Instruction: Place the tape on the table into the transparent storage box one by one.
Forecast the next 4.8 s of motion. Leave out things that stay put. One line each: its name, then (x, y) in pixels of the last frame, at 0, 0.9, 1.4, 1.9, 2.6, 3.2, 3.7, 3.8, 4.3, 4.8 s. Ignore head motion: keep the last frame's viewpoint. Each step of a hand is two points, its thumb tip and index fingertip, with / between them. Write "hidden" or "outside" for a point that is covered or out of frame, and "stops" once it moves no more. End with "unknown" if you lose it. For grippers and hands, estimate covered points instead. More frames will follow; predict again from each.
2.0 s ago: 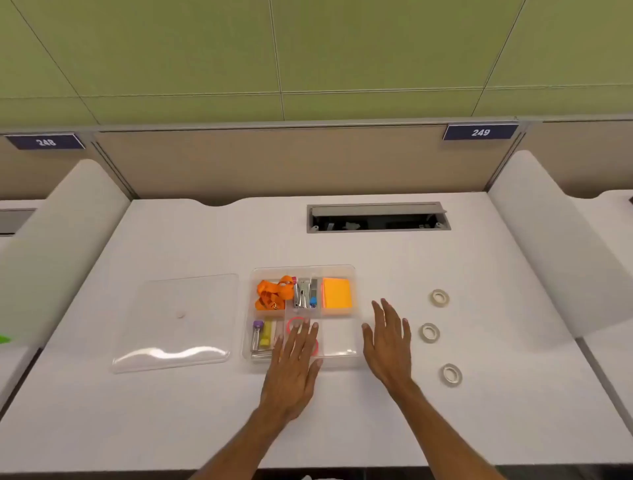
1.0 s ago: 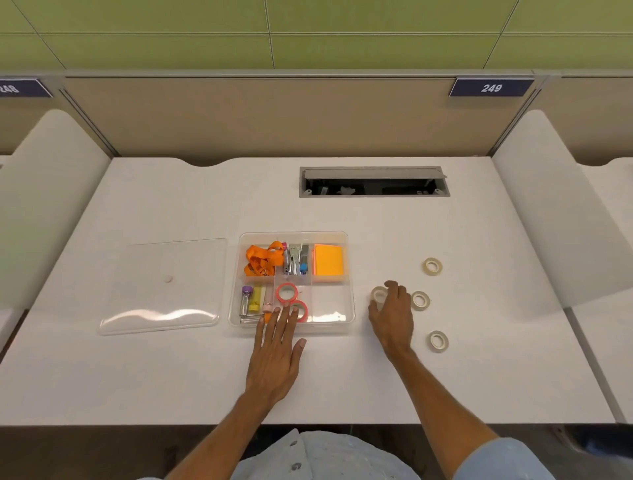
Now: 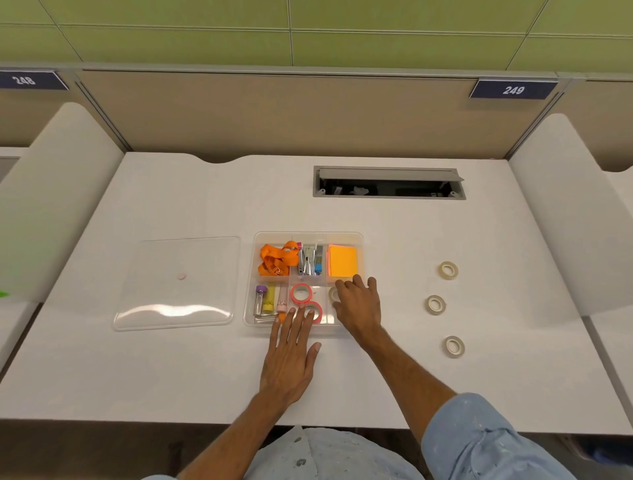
small beige tape roll: (435, 305) (435, 305) (396, 284) (344, 306) (336, 315) stops
small beige tape roll: (453, 346) (453, 346) (453, 346) (453, 346) (453, 346) (451, 342) (380, 297) (365, 297) (351, 310) (352, 311)
right hand: (334, 309)/(341, 292) (429, 316)/(444, 310) (393, 295)/(404, 282) (344, 317)/(349, 297) (381, 298)/(372, 293) (440, 350)/(454, 336) (374, 304)/(383, 291) (359, 303)/(369, 291) (357, 305)/(363, 291) (437, 289)/(444, 276)

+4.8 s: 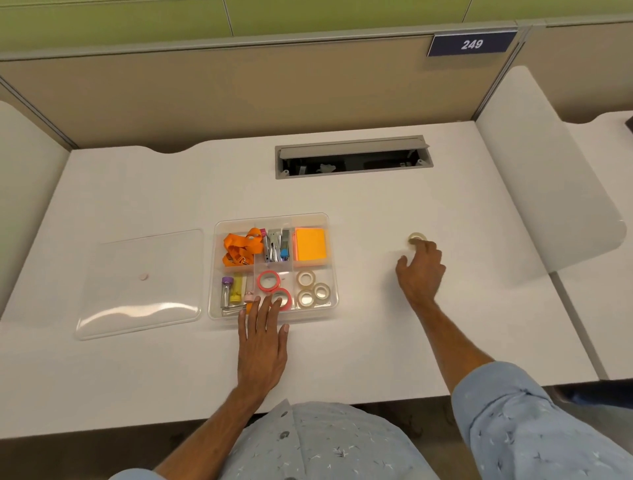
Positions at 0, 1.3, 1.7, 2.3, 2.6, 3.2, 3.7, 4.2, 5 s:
small beige tape roll: (416, 240) (321, 281) (317, 274) (317, 273) (317, 273) (319, 273) (306, 276) stops
right hand: (405, 262)/(411, 248) (322, 289)/(324, 268) (324, 288)/(320, 275) (310, 304)/(300, 290) (314, 300)/(304, 282) (316, 284)/(318, 278) (312, 291)/(313, 280) (309, 289)/(310, 278) (301, 282)/(314, 278)

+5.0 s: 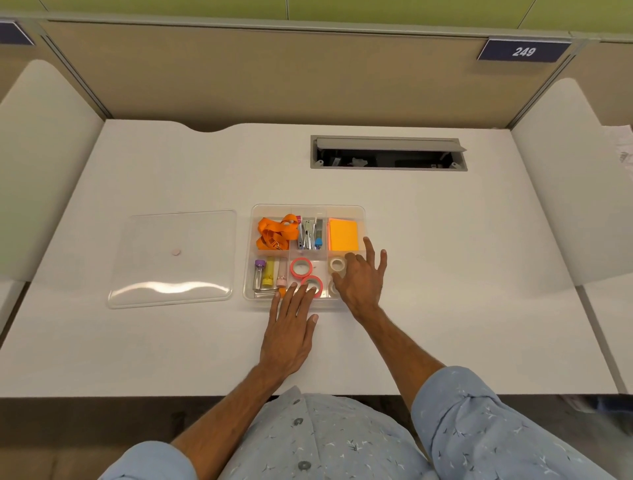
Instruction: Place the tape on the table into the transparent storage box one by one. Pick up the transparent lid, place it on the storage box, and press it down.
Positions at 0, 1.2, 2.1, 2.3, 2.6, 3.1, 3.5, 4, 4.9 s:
small beige tape roll: hidden (353, 282) (337, 285) stops
left hand: (314, 315)/(310, 288) (314, 314)/(310, 289) (314, 314)/(310, 289) (315, 315)/(310, 288) (316, 315)/(311, 288) (315, 314)/(311, 289) (315, 314)/(311, 290) (316, 316)/(310, 288) (183, 319)/(177, 297)
right hand: (334, 272)/(346, 269) (346, 290)/(352, 275) (334, 286)/(347, 281) (345, 290)/(350, 282) (343, 284)/(348, 281) (342, 290)/(348, 284) (343, 286)/(348, 285) (345, 283)/(349, 283) (225, 308)/(214, 296)

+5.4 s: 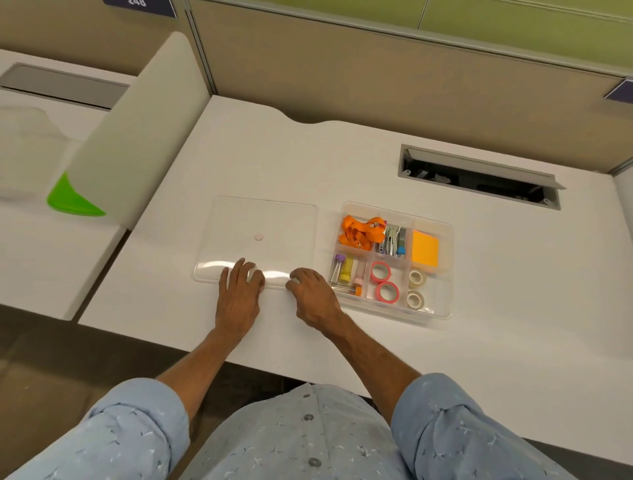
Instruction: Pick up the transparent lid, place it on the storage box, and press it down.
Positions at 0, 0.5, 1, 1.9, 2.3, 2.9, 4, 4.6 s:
transparent plastic lid: (258, 240) (245, 238) (251, 217) (363, 235) (392, 250) (388, 260) stops
left hand: (252, 289)/(255, 280) (239, 269)/(246, 266) (206, 242)/(174, 220) (302, 219)/(305, 218) (332, 256)/(334, 248) (330, 262)/(329, 256) (348, 262)/(340, 239) (355, 266)/(344, 240)
right hand: (301, 310)/(294, 291) (307, 274)/(291, 246) (315, 213)/(310, 210) (444, 229)/(439, 233) (464, 269)/(469, 248) (459, 278)/(458, 262) (447, 269)/(458, 253) (421, 274)/(446, 252)

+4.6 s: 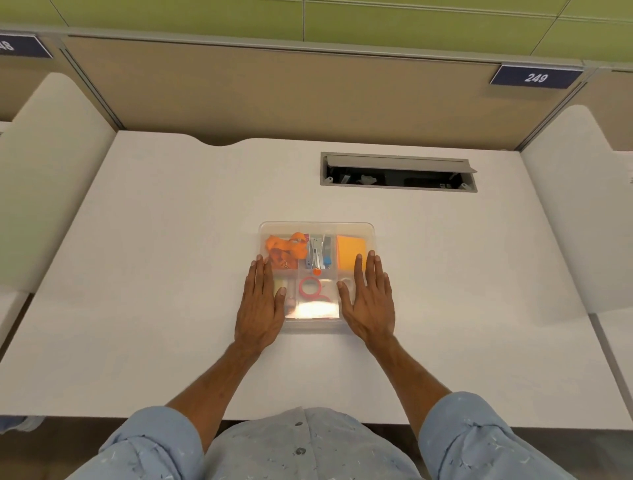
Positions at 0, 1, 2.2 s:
left hand: (278, 288)/(264, 263) (278, 254)/(267, 232) (300, 272)/(293, 244)
right hand: (345, 283)/(365, 256) (352, 246)/(365, 226) (321, 254)/(335, 226)

